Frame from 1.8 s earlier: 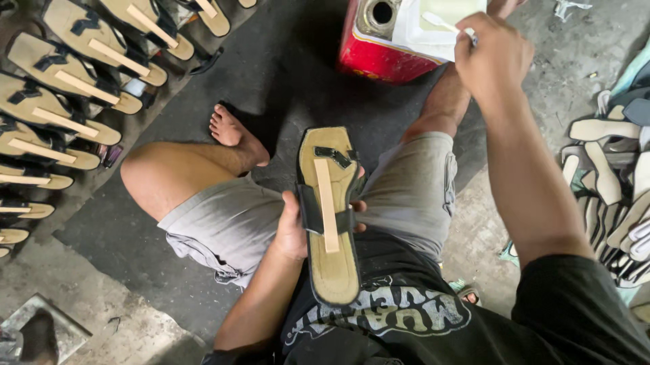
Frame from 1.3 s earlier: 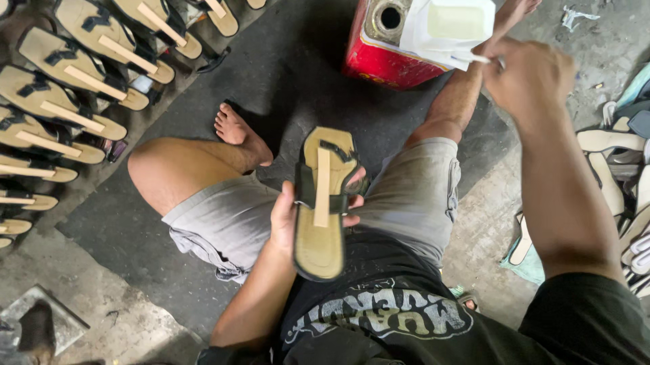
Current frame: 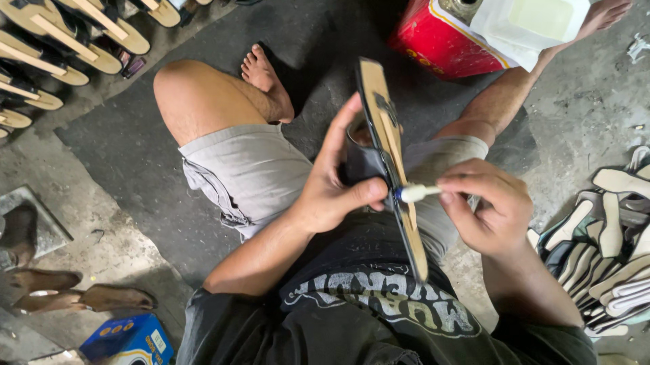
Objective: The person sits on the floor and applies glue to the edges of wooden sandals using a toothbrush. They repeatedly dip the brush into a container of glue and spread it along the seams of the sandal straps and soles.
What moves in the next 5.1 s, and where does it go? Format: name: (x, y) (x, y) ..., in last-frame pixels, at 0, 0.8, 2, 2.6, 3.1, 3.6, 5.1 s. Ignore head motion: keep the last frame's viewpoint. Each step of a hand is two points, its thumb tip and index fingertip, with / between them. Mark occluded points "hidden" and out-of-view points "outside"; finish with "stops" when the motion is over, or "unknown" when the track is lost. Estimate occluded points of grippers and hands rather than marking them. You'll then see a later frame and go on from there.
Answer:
white and blue toothbrush: (435, 190) (436, 190) (502, 162) (542, 27) (472, 127) (428, 182) (451, 154)
black-strapped sandal with tan sole: (390, 170) (372, 151) (418, 135) (372, 139) (389, 142) (400, 142) (404, 188)
left hand: (386, 188)/(358, 95) (377, 169)/(324, 85) (398, 173)/(381, 108) (389, 155)/(356, 104) (380, 160)/(369, 153) (394, 165)/(391, 161) (395, 190)/(410, 116)
right hand: (442, 189)/(443, 180) (449, 191)/(450, 185) (456, 153)/(474, 154) (556, 40)/(552, 30) (483, 140)/(480, 126) (434, 187)/(437, 177) (458, 156)/(465, 149)

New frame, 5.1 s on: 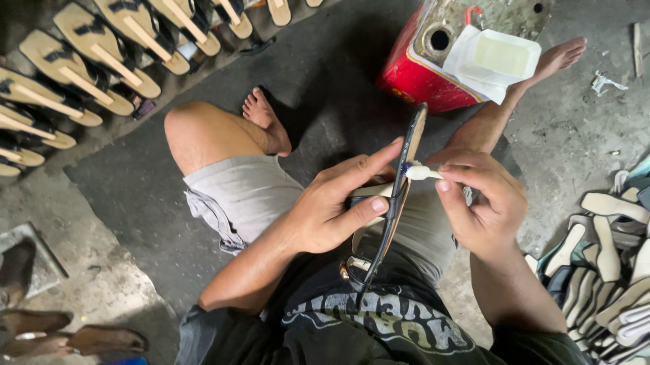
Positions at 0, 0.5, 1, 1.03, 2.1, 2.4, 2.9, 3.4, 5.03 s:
white and blue toothbrush: (435, 174) (423, 204) (427, 202) (427, 198) (505, 57) (520, 93) (412, 196) (410, 215) (489, 155)
black-strapped sandal with tan sole: (394, 203) (390, 200) (389, 189) (389, 189) (359, 185) (346, 166) (377, 165) (369, 157) (351, 215)
left hand: (386, 204)/(396, 141) (383, 194)/(387, 130) (378, 184)/(372, 122) (378, 184)/(371, 123) (339, 167)/(340, 150) (329, 156)/(333, 152) (366, 174)/(367, 163) (361, 169)/(358, 161) (345, 169)/(375, 177)
right hand: (441, 176)/(446, 170) (431, 195)/(437, 190) (434, 197)/(437, 192) (435, 196)/(437, 191) (517, 72)/(514, 62) (532, 97)/(529, 87) (420, 201)/(421, 190) (414, 216)/(417, 209) (444, 175)/(463, 167)

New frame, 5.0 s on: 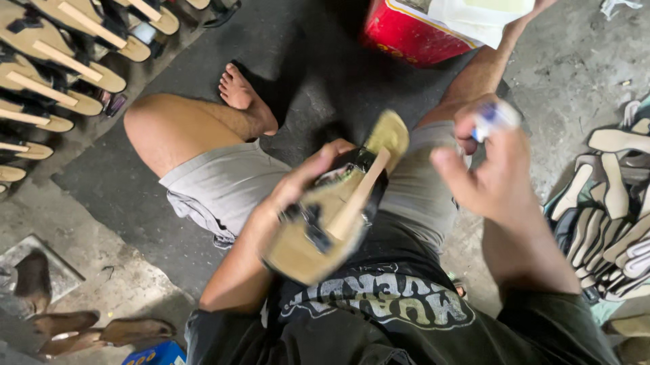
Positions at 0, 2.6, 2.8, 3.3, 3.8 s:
white and blue toothbrush: (487, 122) hidden (501, 2) (522, 48) outside
black-strapped sandal with tan sole: hidden hidden (319, 35) (337, 137) (347, 138)
left hand: (328, 154)/(362, 158) (284, 17)/outside (233, 130)/outside (338, 165)/(307, 90) (368, 167)/(331, 112)

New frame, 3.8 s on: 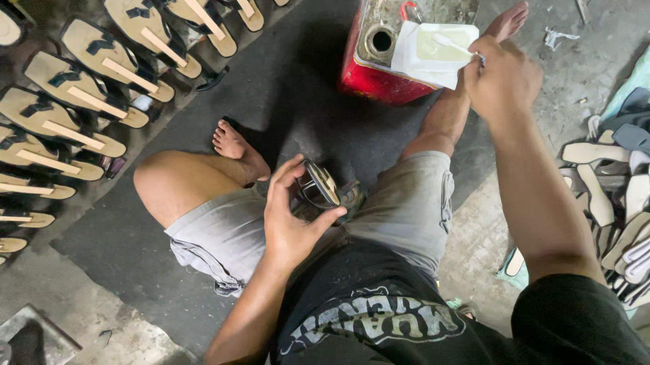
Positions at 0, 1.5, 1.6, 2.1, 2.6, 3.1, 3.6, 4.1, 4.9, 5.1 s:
white and blue toothbrush: (462, 49) (376, 198) (374, 196) (380, 203) (380, 207) (382, 209) (441, 63) (447, 53) (380, 166) (383, 176)
black-strapped sandal with tan sole: (318, 189) (337, 174) (341, 177) (351, 201) (347, 204) (350, 213) (331, 227) (324, 207) (357, 218) (358, 214)
left hand: (341, 210)/(300, 169) (355, 221)/(330, 196) (358, 226)/(332, 196) (366, 245)/(331, 186) (363, 253)/(328, 179) (358, 256)/(336, 179) (303, 223)/(318, 168) (321, 225)/(298, 155) (361, 259)/(345, 179) (360, 254)/(343, 174)
right hand: (473, 66)/(472, 59) (381, 204)/(384, 196) (381, 202)/(385, 194) (385, 200)/(390, 194) (385, 203)/(387, 196) (387, 202)/(393, 196) (446, 78)/(448, 68) (463, 63)/(460, 55) (386, 170)/(386, 162) (389, 178)/(390, 169)

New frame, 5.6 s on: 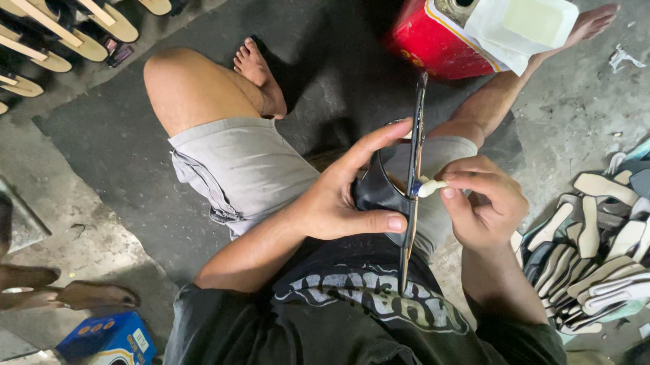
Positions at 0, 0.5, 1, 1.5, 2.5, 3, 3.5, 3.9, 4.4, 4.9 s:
white and blue toothbrush: (440, 185) (429, 197) (440, 178) (444, 198) (481, 227) (528, 65) (558, 29) (455, 144) (413, 173) (418, 188)
black-strapped sandal with tan sole: (408, 185) (399, 175) (412, 186) (383, 145) (409, 138) (389, 120) (364, 129) (386, 135) (391, 137) (391, 140)
left hand: (400, 228)/(399, 132) (394, 208)/(380, 109) (401, 211)/(392, 115) (388, 175)/(339, 90) (363, 119)/(351, 88) (390, 148)/(368, 93) (374, 150)/(344, 106) (373, 148)/(365, 143) (385, 159)/(378, 155) (387, 157)/(380, 135)
right hand: (443, 185)/(451, 177) (436, 192)/(442, 186) (450, 183)/(456, 177) (455, 200)/(460, 193) (448, 183)/(475, 180) (529, 88)/(536, 77) (566, 54)/(564, 40) (465, 153)/(462, 139) (423, 180)/(423, 171) (424, 191)/(427, 184)

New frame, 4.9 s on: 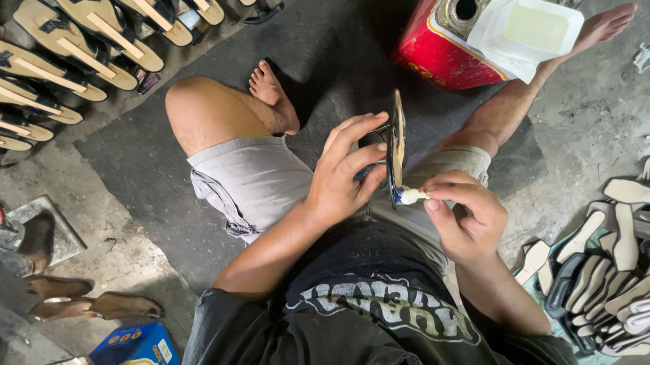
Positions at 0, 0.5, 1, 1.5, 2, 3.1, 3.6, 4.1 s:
white and blue toothbrush: (422, 196) (460, 129) (450, 144) (438, 165) (430, 187) (447, 143) (551, 72) (556, 65)
black-strapped sandal with tan sole: (394, 150) (411, 171) (401, 187) (394, 183) (389, 178) (393, 195) (364, 158) (357, 152)
left hand: (391, 167)/(382, 145) (397, 189)/(408, 130) (395, 184)/(407, 122) (388, 173)/(399, 111) (378, 163)/(386, 105) (382, 173)/(394, 125) (335, 135)/(345, 106) (335, 132)/(338, 100)
right hand: (429, 199)/(431, 192) (462, 145)/(470, 132) (455, 149)/(460, 140) (443, 165)/(450, 162) (438, 184)/(442, 179) (452, 151)/(454, 142) (544, 79)/(541, 69) (566, 71)/(563, 62)

